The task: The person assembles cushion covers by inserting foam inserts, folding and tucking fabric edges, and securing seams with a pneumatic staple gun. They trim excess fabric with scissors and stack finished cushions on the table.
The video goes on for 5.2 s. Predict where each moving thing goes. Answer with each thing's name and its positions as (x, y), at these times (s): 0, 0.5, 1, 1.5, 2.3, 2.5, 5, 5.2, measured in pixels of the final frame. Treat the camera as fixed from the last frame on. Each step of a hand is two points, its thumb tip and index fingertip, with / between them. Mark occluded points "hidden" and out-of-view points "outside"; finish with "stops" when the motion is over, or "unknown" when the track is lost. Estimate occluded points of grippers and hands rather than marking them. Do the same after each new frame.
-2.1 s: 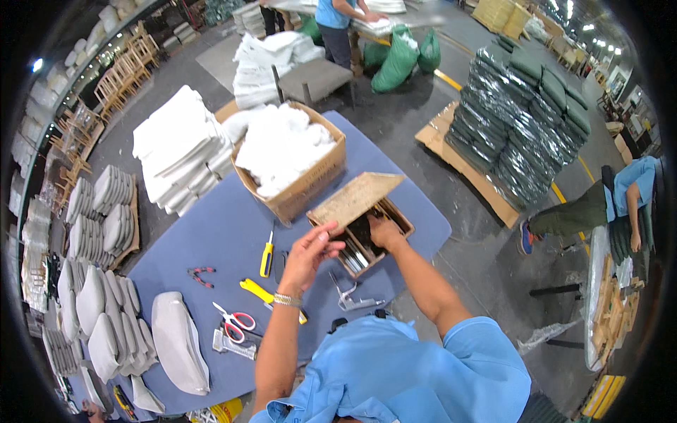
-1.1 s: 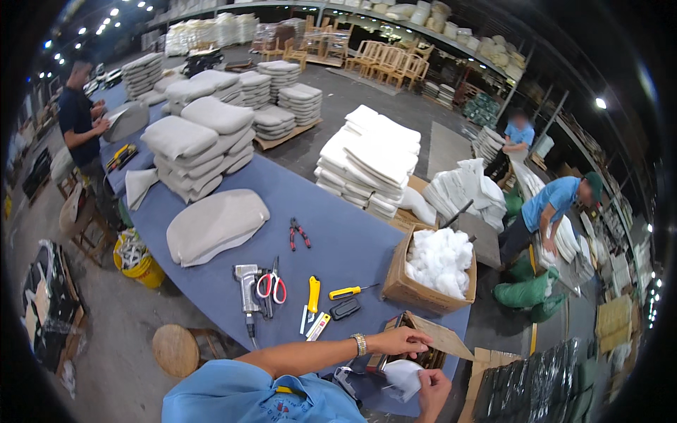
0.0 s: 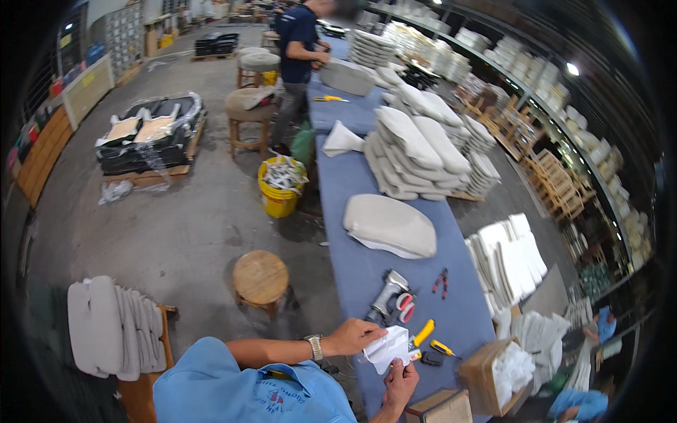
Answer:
white face mask: (387, 349) (292, 287) (298, 290) (307, 304) (306, 351) (321, 377) (121, 368) (63, 341)
left hand: (383, 334)/(378, 337) (270, 275)/(275, 246) (252, 253)/(261, 239) (279, 283)/(293, 282) (314, 337)/(321, 328) (322, 346)/(327, 342) unknown
right hand: (399, 360)/(394, 365) (316, 280)/(316, 297) (339, 284)/(337, 303) (279, 319)/(278, 308) (313, 363)/(319, 362) (346, 408)/(343, 406) unknown

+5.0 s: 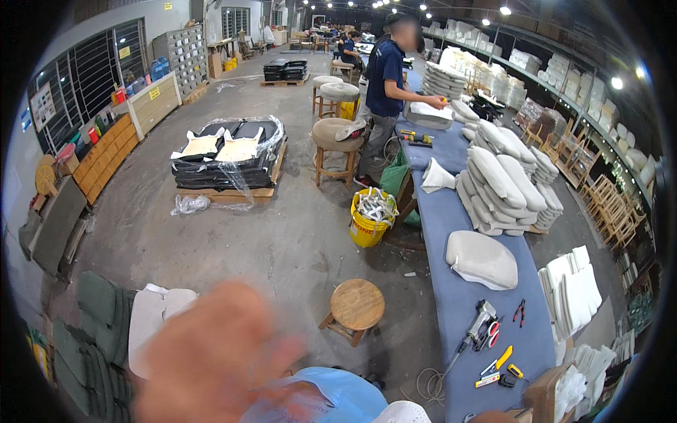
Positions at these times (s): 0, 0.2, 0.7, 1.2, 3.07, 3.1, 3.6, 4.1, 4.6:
white face mask: (402, 413) (394, 422) (512, 324) hidden hidden hidden hidden hidden hidden
red and white handled scissors: (493, 332) (493, 332) (493, 332) (493, 332) (497, 356) (496, 366) (488, 398) stops
red and black pliers: (519, 312) (519, 312) (519, 312) (519, 312) (519, 312) (520, 306) (522, 351) stops
yellow utility knife: (504, 357) (504, 357) (504, 357) (504, 357) (504, 357) (504, 357) (501, 351) (497, 396) (500, 304)
left hand: outside outside (493, 334)/(511, 321) (535, 257)/(546, 262) (508, 295)/(510, 291) (509, 302)/(510, 297) (519, 343)/(524, 341) (429, 227)/(420, 220) (501, 299)/(494, 311)

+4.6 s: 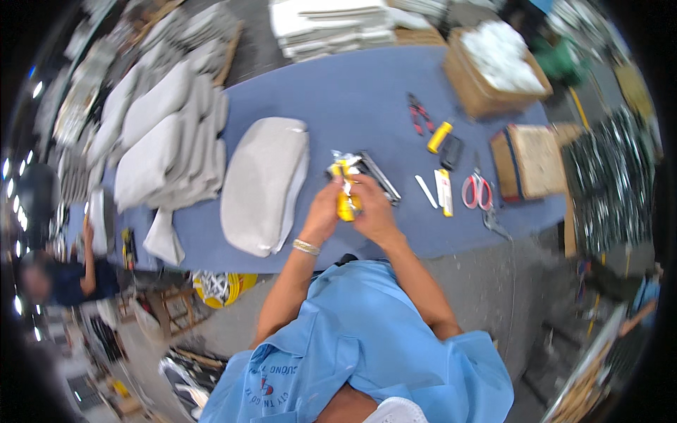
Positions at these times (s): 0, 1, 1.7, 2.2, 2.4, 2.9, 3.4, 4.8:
yellow utility knife: (345, 192) (425, 171) stops
grey fabric-covered cushion: (264, 186) (271, 176) (235, 211) (249, 190) (250, 180) (308, 180) (324, 176) (294, 184)
left hand: (334, 178)/(351, 182) (235, 218)/(245, 214) (158, 189)/(157, 177) (253, 203)/(202, 182) (234, 186)/(205, 171) (244, 154)/(250, 149) (267, 122)/(270, 119) (250, 130)/(259, 126)
right hand: (352, 202)/(354, 189) (355, 166)/(351, 154) (215, 233)/(185, 217) (200, 162)/(192, 161) (196, 144)/(196, 140) (243, 116)/(248, 116) (278, 108)/(282, 111) (266, 113)/(278, 125)

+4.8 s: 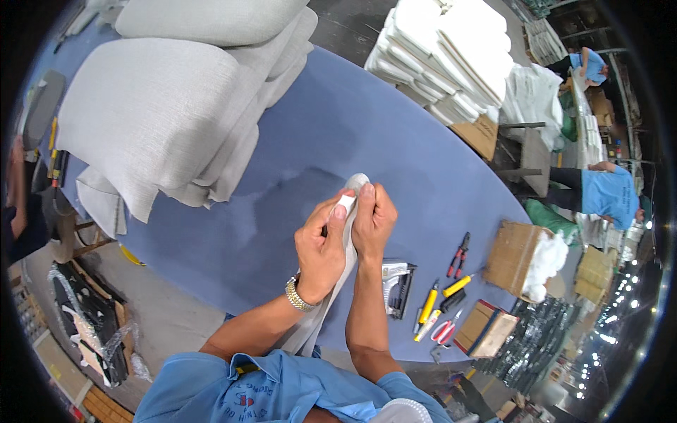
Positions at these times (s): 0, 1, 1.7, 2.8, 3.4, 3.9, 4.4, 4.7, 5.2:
silver pneumatic staple gun: (396, 287) (396, 287) hidden (441, 277) (438, 271) (436, 274) (422, 265) (383, 306) (373, 310)
grey fabric-covered cushion: (330, 277) (355, 285) (377, 274) (385, 257) (378, 252) (377, 254) (337, 270) (346, 287) (301, 275)
left hand: (339, 206)/(348, 197) (400, 223)/(415, 207) (407, 238)/(422, 208) (398, 258)/(422, 211) (414, 217)/(421, 219) (428, 213)/(401, 230) (410, 164)/(394, 186) (388, 137)/(362, 162) (206, 299)/(197, 291)
right hand: (367, 183)/(366, 207) (394, 241)/(391, 256) (385, 287)/(399, 272) (438, 294)/(435, 247) (434, 273)/(426, 233) (432, 278)/(424, 230) (406, 270)/(424, 230) (368, 300)/(391, 283) (348, 279)/(354, 241)

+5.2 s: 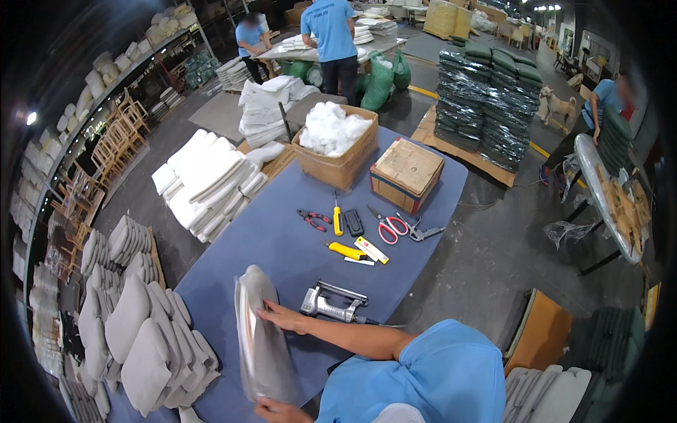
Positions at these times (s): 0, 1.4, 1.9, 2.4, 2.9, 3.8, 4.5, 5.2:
grey fabric-covered cushion: (263, 338) (269, 330) (263, 322) (259, 317) (255, 313) (252, 309) (251, 310) (241, 308)
left hand: (258, 401)/(252, 403) (231, 321)/(244, 310) (221, 268)/(231, 263) (234, 288)/(228, 276) (237, 286)/(233, 283) (238, 279)/(236, 274) (235, 273)/(234, 270) (227, 284)/(232, 283)
right hand: (256, 311)/(265, 300) (265, 314)/(267, 309) (240, 277)/(252, 285) (246, 274)/(247, 285) (238, 272)/(245, 275) (239, 271)/(246, 275) (236, 270)/(247, 279) (247, 297)/(255, 293)

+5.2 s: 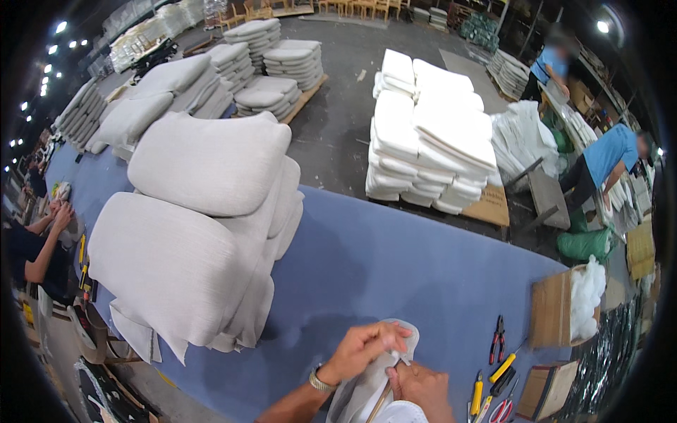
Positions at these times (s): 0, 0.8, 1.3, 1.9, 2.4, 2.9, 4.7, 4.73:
silver pneumatic staple gun: hidden hidden hidden (487, 354) (446, 382) (443, 368) (418, 394) (418, 396)
grey fabric-covered cushion: (370, 381) (385, 376) (382, 377) (380, 397) (380, 388) (383, 384) (327, 396) (324, 398)
left hand: (392, 339)/(398, 347) (414, 350)/(427, 323) (420, 348)/(430, 315) (425, 356)/(428, 321) (399, 360)/(416, 319) (405, 359)/(420, 319) (389, 314)/(363, 294) (382, 313)/(357, 292)
right hand: (389, 375)/(400, 376) (417, 413)/(427, 401) (417, 418)/(439, 397) (466, 364)/(481, 328) (436, 396)/(438, 349) (435, 389)/(433, 337) (405, 398)/(420, 380) (407, 397)/(421, 380)

